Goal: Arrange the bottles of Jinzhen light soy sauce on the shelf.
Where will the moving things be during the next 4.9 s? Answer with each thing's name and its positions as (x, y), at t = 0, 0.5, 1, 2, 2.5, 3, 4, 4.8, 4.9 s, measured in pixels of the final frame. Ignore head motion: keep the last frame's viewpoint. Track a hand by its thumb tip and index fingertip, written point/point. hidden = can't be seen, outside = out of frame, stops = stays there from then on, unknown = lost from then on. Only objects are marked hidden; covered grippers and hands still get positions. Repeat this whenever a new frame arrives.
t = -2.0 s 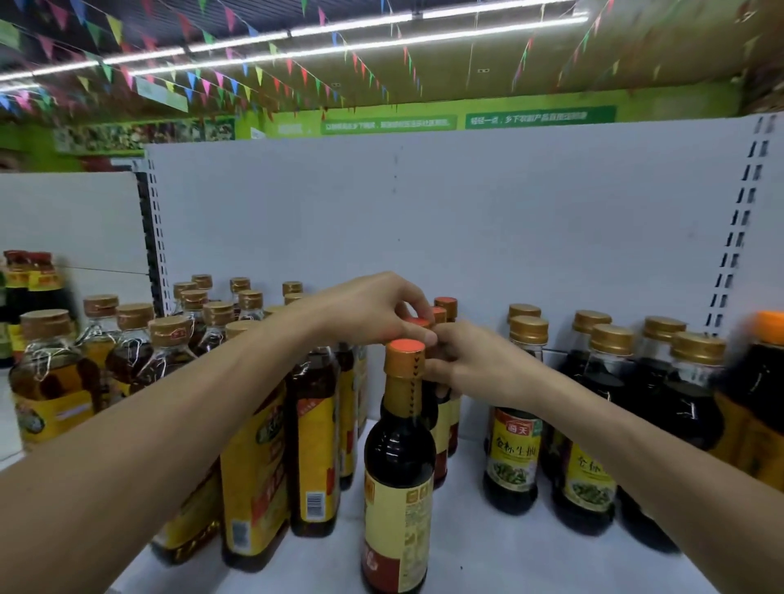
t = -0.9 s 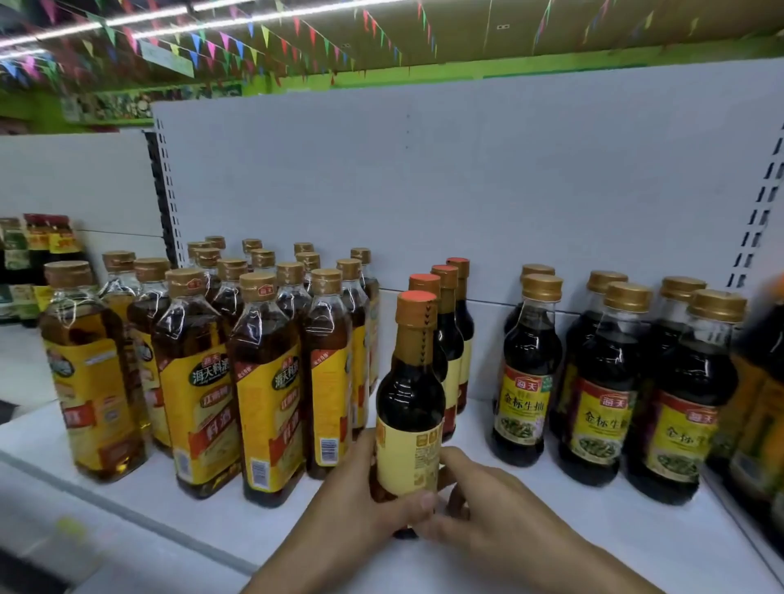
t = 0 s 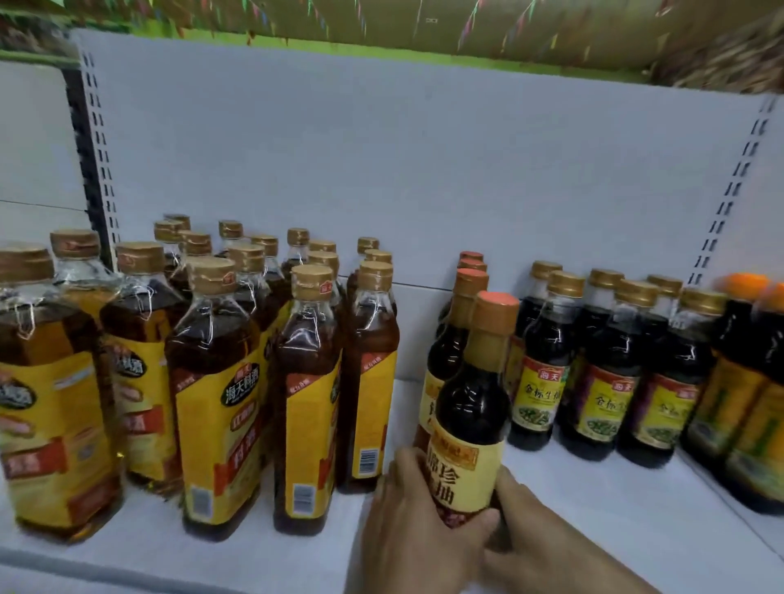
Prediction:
dark soy sauce bottle with orange cap: (472, 416) (467, 420) (454, 412) (459, 405) (456, 413) (471, 414) stops
left hand: (498, 503)/(431, 447) (487, 494)/(435, 420) (471, 495)/(431, 444) (489, 470)/(437, 391) (413, 368)/(464, 390) (438, 372)/(480, 398) (441, 373)/(483, 403) stops
right hand: (445, 540)/(450, 479) (453, 526)/(467, 480) (458, 500)/(472, 476) (435, 512)/(439, 447) (424, 513)/(462, 391) (453, 497)/(457, 399) (452, 498)/(466, 396) stops

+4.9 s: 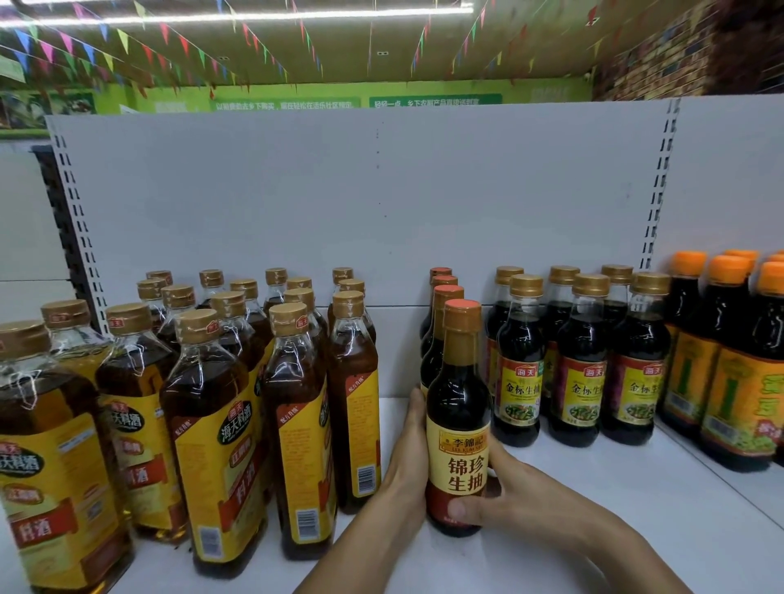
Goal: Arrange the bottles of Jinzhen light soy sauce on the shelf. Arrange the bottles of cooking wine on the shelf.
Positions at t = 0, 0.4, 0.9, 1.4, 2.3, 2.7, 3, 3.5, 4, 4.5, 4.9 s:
dark soy sauce bottle with orange cap: (431, 369) (430, 368) (430, 385) (430, 385) (430, 385) (430, 385) (430, 385) (430, 385) (430, 385) hidden hidden
yellow-label cooking wine bottle: (51, 469) (51, 469) (51, 469) (51, 469) (51, 469) (51, 469) (51, 469) (51, 469) (54, 461) (14, 447) outside
left hand: (424, 388)/(470, 406) (426, 390)/(472, 414) (415, 392)/(463, 420) (420, 434)/(412, 414) (371, 527)/(389, 500) (133, 576)/(160, 545) outside outside (59, 513)/(46, 468) (23, 509)/(17, 459) outside
right hand: (447, 504)/(451, 407) (442, 501)/(445, 413) (440, 509)/(441, 415) (471, 514)/(453, 458) (412, 555)/(369, 555) outside outside outside (60, 560)/(88, 522) outside/(27, 518) outside

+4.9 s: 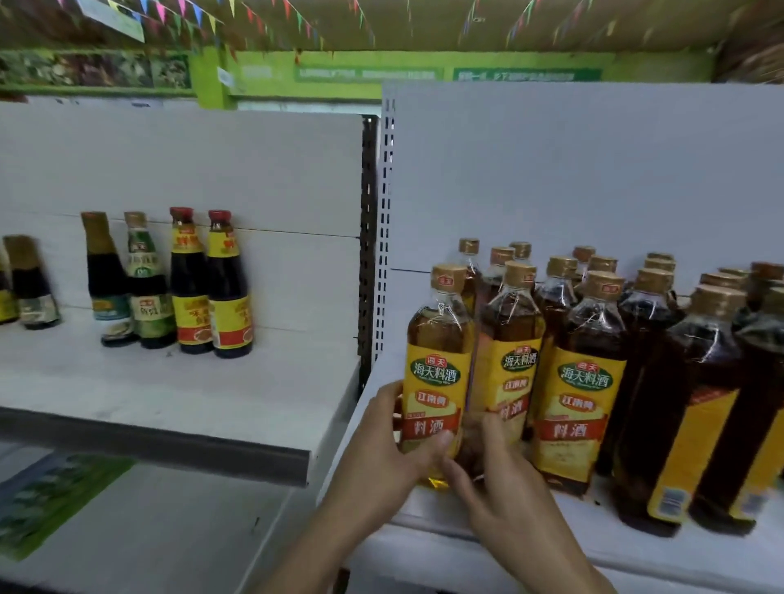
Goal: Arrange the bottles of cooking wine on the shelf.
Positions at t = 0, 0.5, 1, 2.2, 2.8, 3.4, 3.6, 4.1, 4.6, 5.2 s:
yellow-label cooking wine bottle: (435, 377) (406, 355) (401, 334) (402, 302) (402, 301) (401, 299) (401, 299) (401, 299) (399, 300) (390, 289)
left hand: (451, 429)/(424, 385) (419, 398)/(398, 361) (413, 373)/(393, 341) (401, 349)/(388, 316) (397, 354)/(383, 340) (387, 358)/(383, 340) (389, 357)/(385, 341) (395, 357)/(388, 339) (395, 359)/(388, 335) (393, 338)/(387, 330)
right hand: (439, 459)/(457, 432) (409, 442)/(419, 385) (384, 417)/(408, 360) (385, 365)/(408, 342) (398, 362)/(412, 337) (403, 366)/(414, 341) (400, 365)/(411, 339) (398, 363)/(407, 337) (399, 364)/(408, 337) (392, 358)/(409, 332)

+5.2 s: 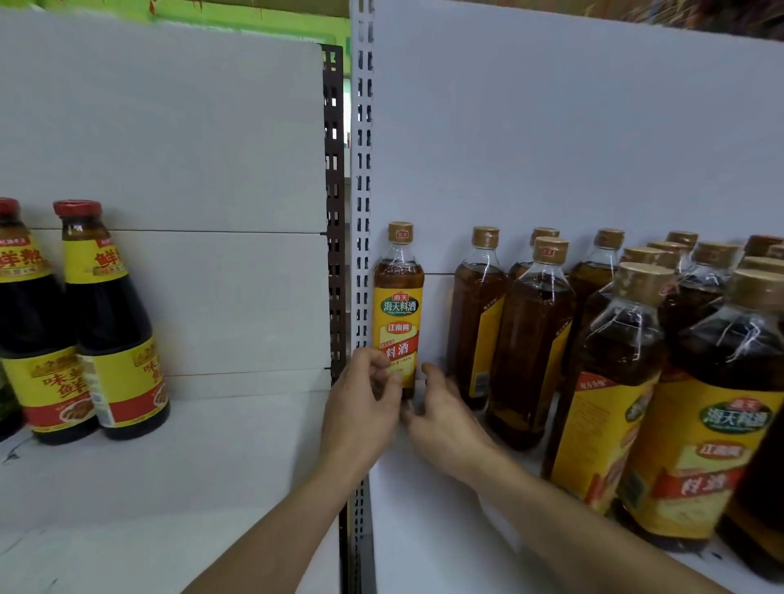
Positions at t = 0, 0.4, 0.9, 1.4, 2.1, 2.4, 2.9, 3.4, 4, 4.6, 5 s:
yellow-label cooking wine bottle: (606, 398) (606, 398) (609, 403) (577, 407) (445, 366) (415, 343) (406, 336) (403, 331) (405, 330) (406, 337) (440, 296)
left hand: (397, 370)/(388, 360) (477, 403)/(478, 392) (647, 456)/(585, 388) (594, 451)/(544, 386) (443, 395)/(430, 363) (417, 377)/(398, 349) (419, 388)/(399, 356) (413, 386)/(395, 353) (409, 388)/(395, 360) (414, 368)/(378, 351) (467, 313)/(474, 292)
right hand: (399, 398)/(412, 356) (440, 453)/(420, 419) (593, 524)/(574, 514) (584, 505)/(588, 444) (442, 435)/(444, 387) (413, 408)/(415, 370) (402, 399)/(400, 361) (397, 402)/(401, 364) (397, 402)/(407, 361) (418, 391)/(424, 349) (467, 292)/(452, 268)

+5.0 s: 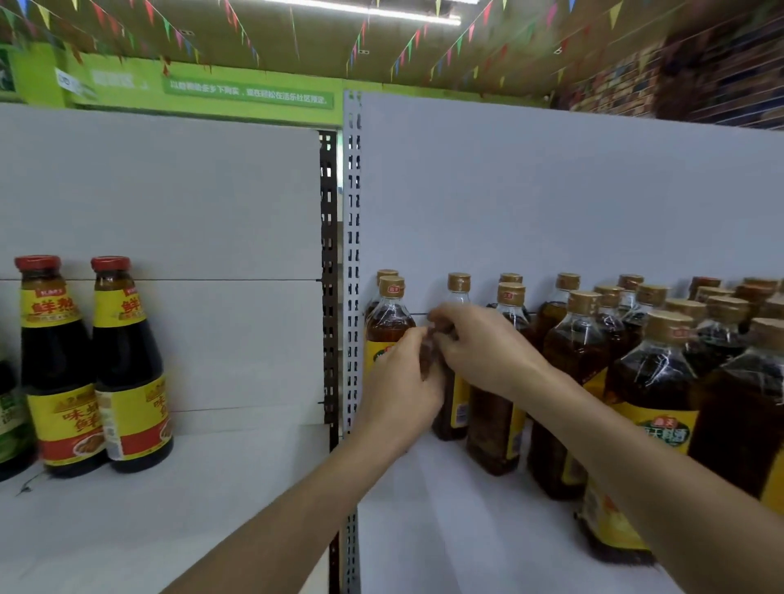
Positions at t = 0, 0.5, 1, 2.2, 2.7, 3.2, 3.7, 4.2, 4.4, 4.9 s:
yellow-label cooking wine bottle: (454, 386) (457, 356) (457, 364) (449, 379) (437, 400) (436, 394) (418, 387) (409, 386) stops
left hand: (440, 348)/(446, 330) (465, 308)/(459, 310) (462, 318)/(459, 317) (476, 329)/(441, 288) (446, 345)/(435, 295) (451, 390)/(405, 321) (433, 441)/(381, 370) (431, 440)/(379, 373) (429, 440)/(373, 375) (425, 443)/(381, 383)
right hand: (441, 330)/(429, 309) (465, 274)/(457, 268) (455, 280)/(457, 283) (441, 282)/(443, 282) (421, 290)/(433, 287) (437, 329)/(429, 325) (405, 427)/(406, 395) (398, 428)/(400, 400) (397, 427)/(397, 406) (393, 428)/(392, 405)

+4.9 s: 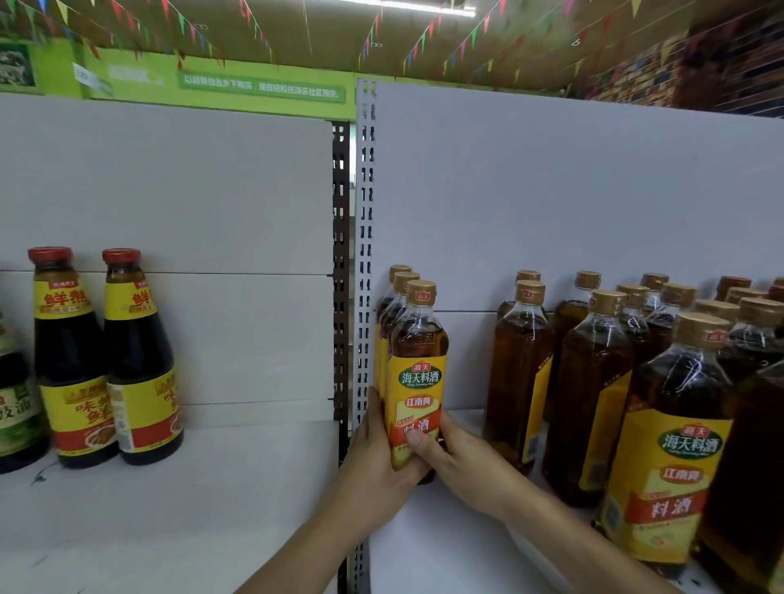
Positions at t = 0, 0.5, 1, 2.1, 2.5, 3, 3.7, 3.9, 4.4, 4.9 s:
yellow-label cooking wine bottle: (518, 376) (518, 376) (518, 376) (528, 375) (514, 387) (503, 404) (450, 415) (444, 414) (428, 411) (429, 415)
left hand: (437, 445)/(392, 382) (437, 443)/(386, 377) (428, 440)/(415, 424) (530, 410)/(497, 362) (532, 430)/(490, 373) (508, 456)/(485, 405) (447, 465)/(409, 419) (449, 467)/(393, 400) (430, 461)/(390, 403) (430, 458)/(392, 405)
right hand: (404, 428)/(403, 404) (403, 428)/(402, 407) (425, 423)/(432, 399) (504, 450)/(545, 388) (508, 460)/(518, 421) (477, 477)/(499, 409) (448, 487)/(449, 435) (441, 483)/(439, 429) (425, 481)/(423, 435) (428, 487)/(428, 432)

